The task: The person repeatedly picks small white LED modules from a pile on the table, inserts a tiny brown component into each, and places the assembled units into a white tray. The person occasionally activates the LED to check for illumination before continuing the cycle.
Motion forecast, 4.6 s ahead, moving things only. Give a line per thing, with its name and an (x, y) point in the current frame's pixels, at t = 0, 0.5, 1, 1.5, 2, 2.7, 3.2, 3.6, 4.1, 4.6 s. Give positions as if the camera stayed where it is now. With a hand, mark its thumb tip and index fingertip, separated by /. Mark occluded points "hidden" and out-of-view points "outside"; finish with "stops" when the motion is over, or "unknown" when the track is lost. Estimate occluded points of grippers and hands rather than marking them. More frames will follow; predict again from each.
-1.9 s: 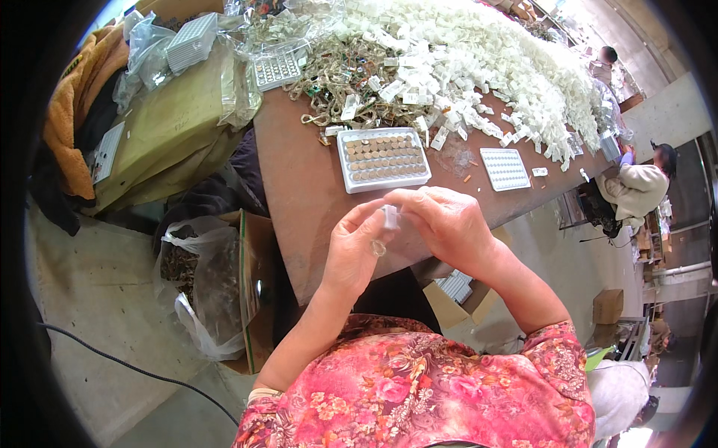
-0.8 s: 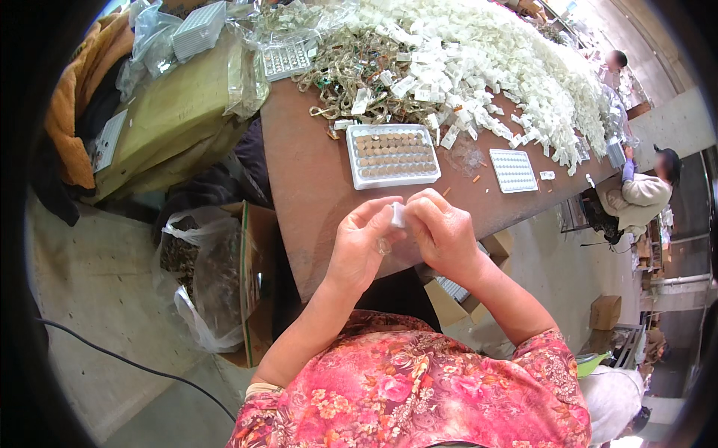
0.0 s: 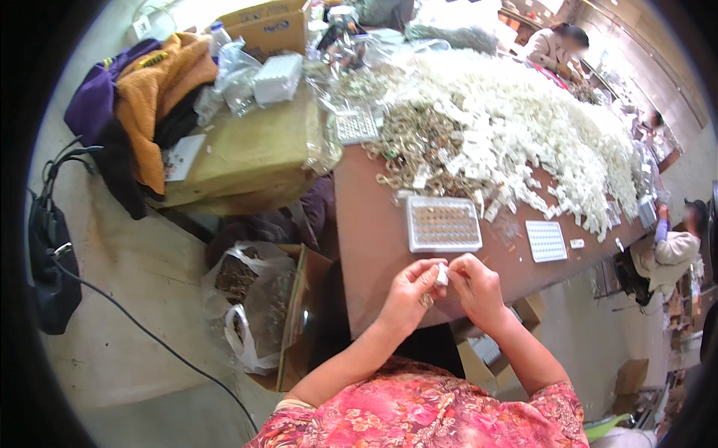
white LED module with wire: (442, 274) (440, 278) (431, 290) hidden hidden hidden hidden hidden hidden hidden
white hinged LED module case: (421, 176) (421, 176) (421, 176) (419, 178) (393, 197) (411, 279) (409, 292) (405, 287) (428, 213) (388, 240)
bundled LED wire string: hidden hidden hidden hidden hidden (493, 141) (488, 159) (511, 163) (466, 237) (427, 276)
left hand: (432, 268)/(444, 263) (431, 272)/(442, 268) (429, 287)/(434, 281) (413, 189)/(412, 173) (388, 198)/(384, 192) (411, 257)/(416, 247) (413, 268)/(420, 261) (412, 261)/(416, 254) (448, 206)/(450, 193) (409, 234)/(417, 237)
right hand: (450, 272)/(454, 270) (449, 277)/(451, 275) (457, 282)/(460, 275) (475, 297)/(475, 295) (443, 145)/(443, 129) (503, 120)/(501, 112) (492, 157)/(490, 150) (521, 142)/(518, 135) (481, 200)/(473, 192) (424, 242)/(424, 233)

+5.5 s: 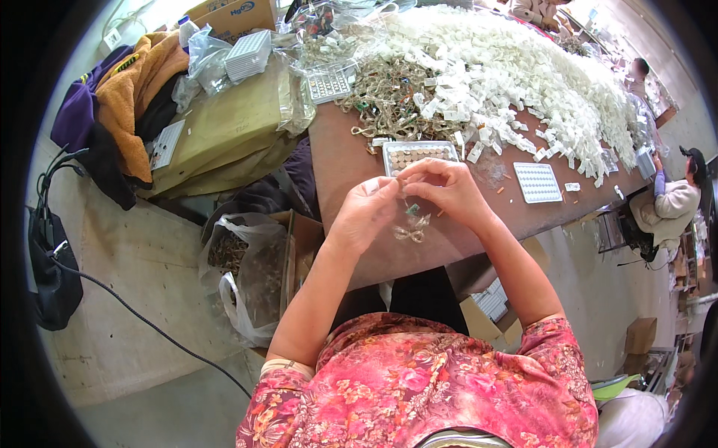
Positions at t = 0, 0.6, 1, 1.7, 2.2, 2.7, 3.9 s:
white hinged LED module case: (372, 188) (377, 199) (374, 190) (393, 193) (409, 189) (386, 181) (386, 186)
bundled LED wire string: (412, 223) (417, 222) (413, 223) (414, 233) (406, 242) (403, 239) (407, 247)
left hand: (391, 181)/(399, 187) (400, 195)/(398, 189) (380, 192)/(387, 175) (397, 199)/(386, 190) (406, 207)/(397, 196) (390, 196)/(381, 191) (381, 193)/(380, 191)
right hand: (408, 192)/(401, 177) (416, 198)/(421, 191) (418, 184)/(416, 183) (408, 193)/(406, 195) (409, 206)/(413, 201) (399, 208)/(398, 207) (397, 211)/(400, 207)

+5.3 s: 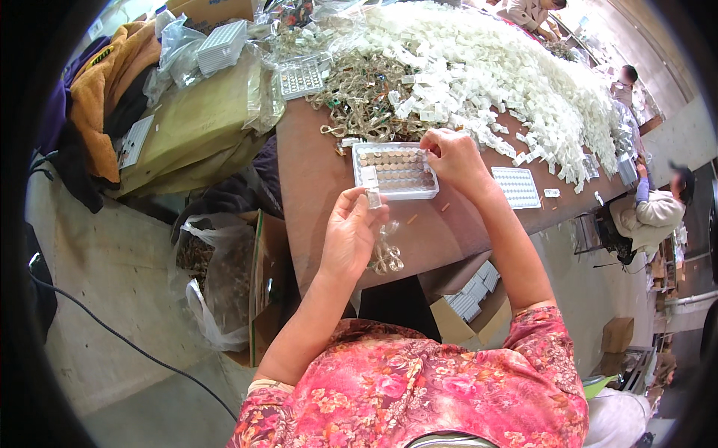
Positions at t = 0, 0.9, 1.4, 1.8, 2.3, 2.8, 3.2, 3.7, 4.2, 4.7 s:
white hinged LED module case: (371, 188) (375, 185) (382, 188) (375, 186) (378, 187) (383, 189) (378, 187) (382, 196) (383, 202) (373, 203)
left hand: (360, 196)/(363, 189) (366, 199)/(367, 189) (369, 198)/(375, 192) (363, 195)/(368, 187) (366, 194)/(370, 187) stops
right hand: (429, 152)/(425, 147) (385, 197)/(387, 192) (392, 198)/(384, 187) (414, 169)/(408, 156) (416, 150)/(416, 146) (392, 195)/(392, 190) (393, 207)/(380, 193) (380, 186)/(379, 177) (388, 194)/(380, 184) (381, 213)/(371, 193)

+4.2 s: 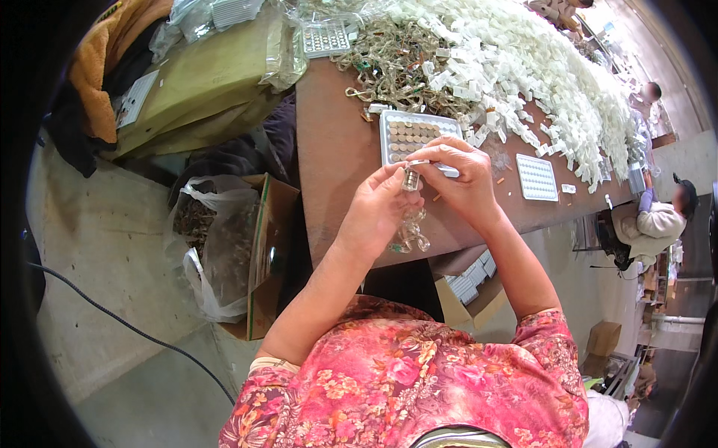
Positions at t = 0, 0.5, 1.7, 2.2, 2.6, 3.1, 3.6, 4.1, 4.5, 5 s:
small brown tab: hidden hidden (476, 157) (478, 170) (442, 176) (430, 172) (427, 170) hidden hidden hidden
left hand: (391, 172)/(404, 165) (387, 164)/(403, 160) (392, 175)/(395, 164) (399, 177)/(403, 166) (400, 175)/(408, 164) (408, 175)/(420, 164) (407, 175)/(418, 165) (410, 175)/(420, 168) (405, 172)/(414, 166) (411, 180)/(409, 161)
right hand: (418, 167)/(412, 156) (409, 188)/(402, 165) (486, 167)/(486, 164) (483, 171)/(483, 170) (449, 182)/(448, 173) (439, 180)/(434, 165) (434, 178)/(436, 169) (430, 182)/(434, 177) (424, 185)/(428, 177) (427, 193)/(445, 150)

